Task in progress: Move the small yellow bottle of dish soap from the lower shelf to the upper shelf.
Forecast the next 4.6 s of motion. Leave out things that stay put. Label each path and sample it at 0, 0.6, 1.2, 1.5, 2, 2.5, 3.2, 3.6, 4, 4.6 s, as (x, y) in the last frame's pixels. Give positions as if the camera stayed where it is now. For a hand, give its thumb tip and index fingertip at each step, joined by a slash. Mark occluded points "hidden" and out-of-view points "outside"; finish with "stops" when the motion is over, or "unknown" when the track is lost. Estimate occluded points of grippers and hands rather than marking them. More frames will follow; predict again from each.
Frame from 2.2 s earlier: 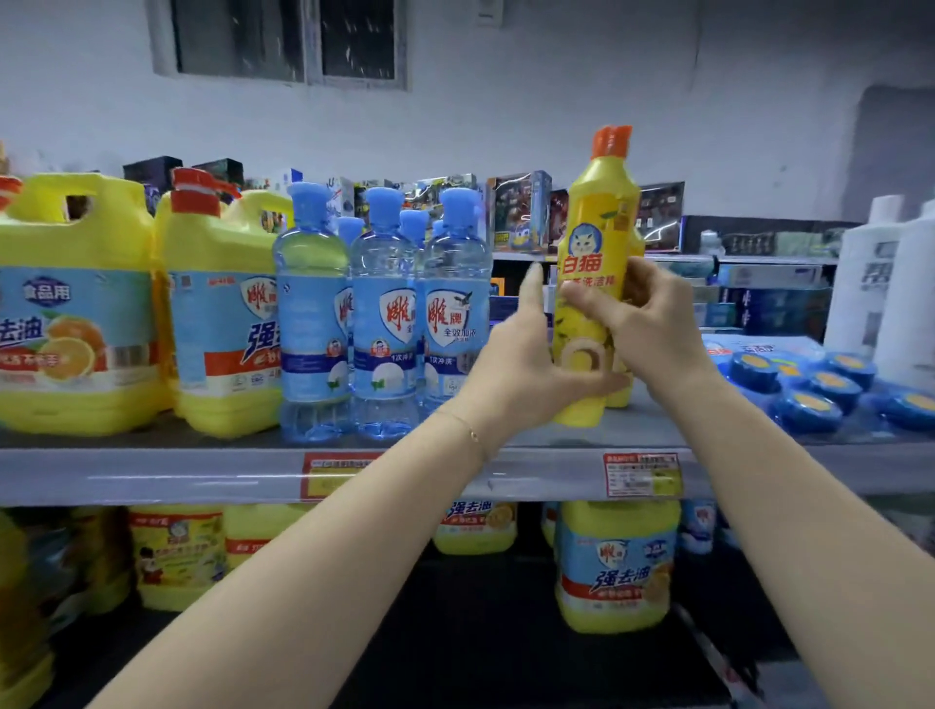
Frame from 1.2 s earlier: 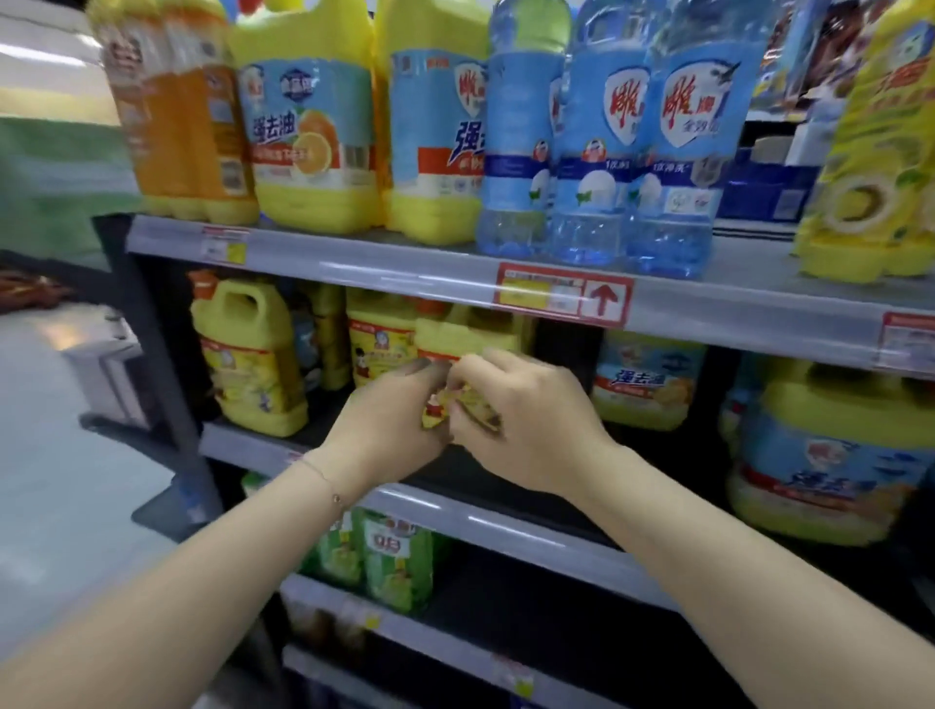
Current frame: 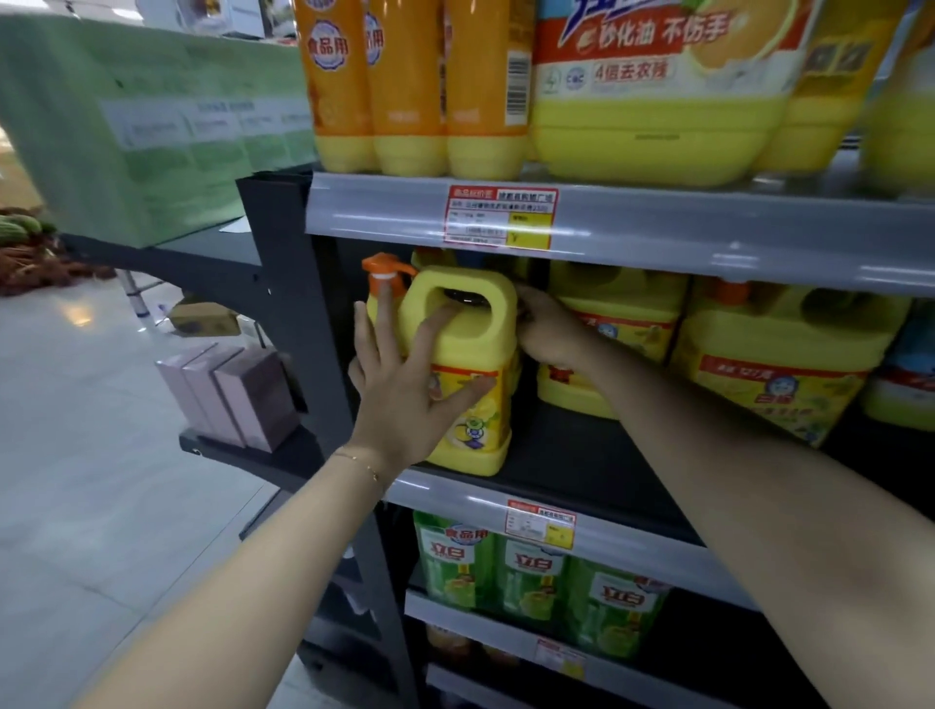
clear blue dish soap bottle: hidden (536, 330) (546, 358) (583, 386) (749, 354) hidden hidden hidden hidden hidden
yellow jug with yellow cat label: (450, 373) (448, 372) (451, 368) (482, 356) stops
left hand: (491, 377)/(457, 308) (507, 416)/(457, 310) (481, 440)/(460, 307) (517, 417)/(489, 292) (716, 494)/(691, 361) outside outside outside outside outside
right hand: (490, 318)/(479, 280) (519, 320)/(543, 292) (526, 371)/(558, 304) (556, 408)/(583, 325) (724, 405)/(789, 185) unknown

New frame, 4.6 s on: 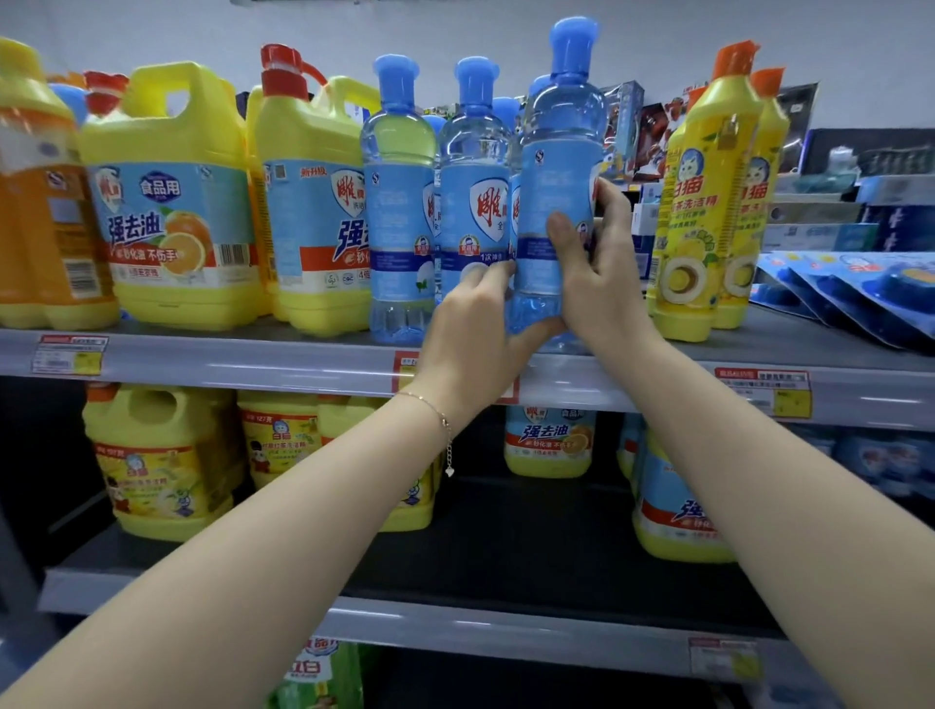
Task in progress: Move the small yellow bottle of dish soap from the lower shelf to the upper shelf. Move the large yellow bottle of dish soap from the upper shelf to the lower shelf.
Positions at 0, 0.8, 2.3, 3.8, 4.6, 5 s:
clear blue dish soap bottle: (560, 190) (550, 199) hidden hidden hidden (553, 229)
yellow jug with yellow cat label: (158, 463) (158, 463) (158, 456) (182, 456) stops
large yellow pump jug with blue label: (175, 202) (175, 202) (175, 202) (170, 205) (159, 160) (121, 184)
left hand: (565, 313)/(511, 261) (563, 314)/(513, 279) (171, 505)/(122, 467) (172, 329)/(143, 251) (180, 311)/(121, 214) (23, 240)/(55, 193)
right hand: (550, 213)/(579, 186) (540, 230)/(572, 200) (167, 499)/(207, 452) (164, 278)/(234, 202) (115, 217)/(203, 194) (80, 263)/(173, 221)

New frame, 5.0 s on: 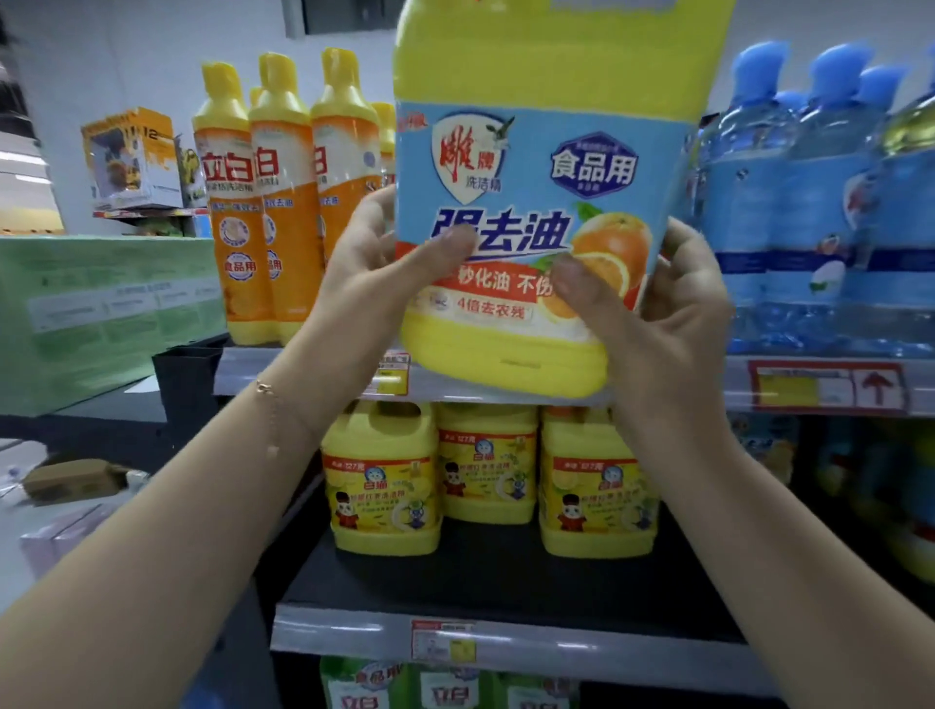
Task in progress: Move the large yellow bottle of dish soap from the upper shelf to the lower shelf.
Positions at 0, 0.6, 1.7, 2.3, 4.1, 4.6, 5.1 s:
large yellow pump jug with blue label: (541, 183) (787, 445) (770, 461) (803, 452) stops
large yellow pump jug with blue label: (638, 223) (638, 223) (638, 223) (638, 223) (647, 163) (687, 167) (739, 308)
left hand: (475, 244)/(444, 197) (802, 574)/(722, 458) (771, 489)/(721, 442) (774, 511)/(735, 466) (557, 295)/(549, 279) (594, 234)/(601, 252) (748, 425)/(653, 345)
right hand: (558, 266)/(607, 220) (866, 581)/(858, 447) (775, 507)/(818, 474) (795, 513)/(794, 491) (614, 230)/(611, 132) unknown

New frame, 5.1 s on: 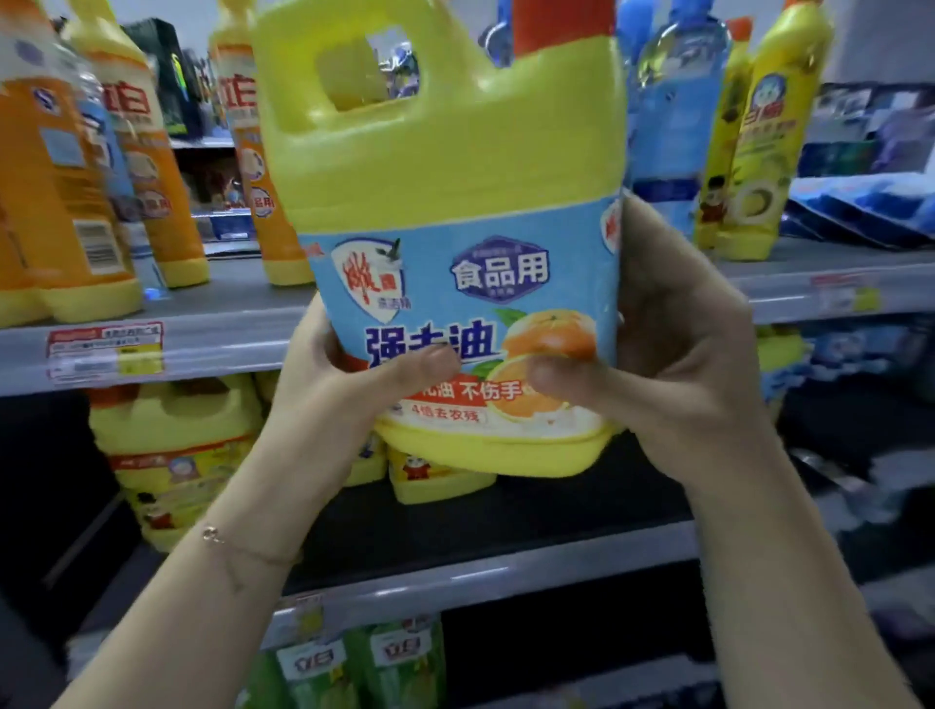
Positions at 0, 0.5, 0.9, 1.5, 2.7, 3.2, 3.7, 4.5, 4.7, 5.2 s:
large yellow pump jug with blue label: (460, 241) (589, 413) (630, 430) (597, 401) (573, 408) stops
yellow jug with yellow cat label: (351, 157) (351, 157) (351, 157) (351, 157) (357, 143) (368, 53) (274, 281) (331, 456) (329, 451) (319, 443)
left hand: (462, 367)/(420, 289) (649, 506)/(538, 436) (660, 477)/(588, 419) (596, 446)/(549, 411) (330, 245)/(279, 194) (310, 196)/(265, 154) (172, 415)/(187, 303) (316, 511)/(280, 451) (318, 501)/(264, 458) (298, 474)/(241, 487)
right hand: (532, 369)/(567, 209) (683, 469)/(661, 377) (666, 470)/(663, 408) (620, 427)/(620, 415) (305, 160)/(388, 99) (314, 92)/(381, 19) (368, 392)/(334, 274) (363, 504)/(374, 435) (347, 489)/(381, 441) (331, 476)/(382, 426)

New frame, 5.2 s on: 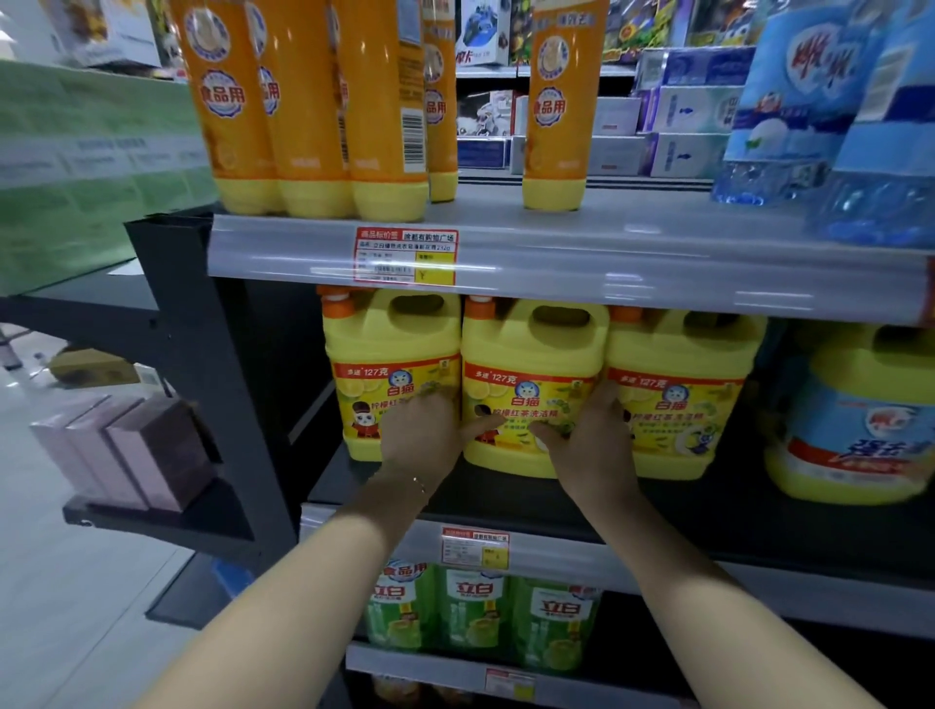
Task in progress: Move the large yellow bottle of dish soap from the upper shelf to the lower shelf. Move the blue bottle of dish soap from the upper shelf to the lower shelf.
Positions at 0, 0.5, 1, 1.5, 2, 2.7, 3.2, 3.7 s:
left hand: (499, 414)/(442, 412) (426, 417)/(325, 337) (392, 383)/(353, 369) (466, 51)/outside (434, 72)/outside (434, 71)/outside (424, 65)/outside (424, 58)/outside
right hand: (531, 424)/(590, 385) (522, 421)/(577, 380) (490, 432)/(521, 423) outside (428, 9)/outside outside outside outside

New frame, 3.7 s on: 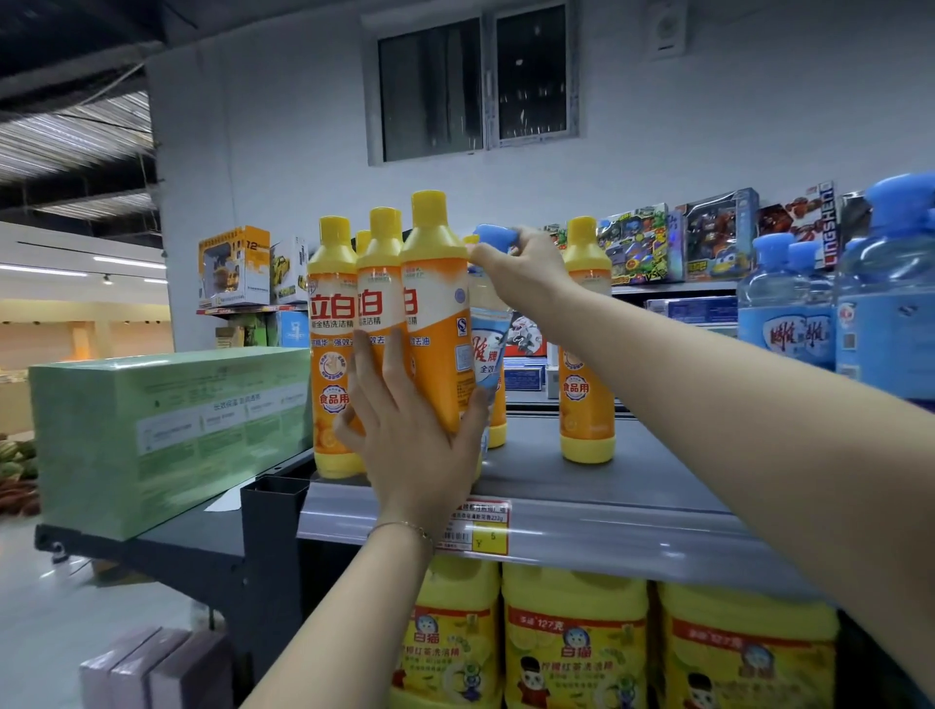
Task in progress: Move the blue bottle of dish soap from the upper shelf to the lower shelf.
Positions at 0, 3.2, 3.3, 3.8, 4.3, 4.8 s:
clear blue dish soap bottle: (488, 336) (795, 332) (795, 332) (779, 325) hidden hidden
clear blue dish soap bottle: (894, 300) (842, 338) (843, 336) (820, 343) (825, 343) (812, 343)
left hand: (481, 379)/(392, 332) (904, 420)/(863, 407) (911, 437)/(867, 417) (783, 288)/(803, 327) (798, 297)/(859, 333) (798, 283)/(830, 312)
right hand: (465, 244)/(477, 247) outside outside outside outside outside

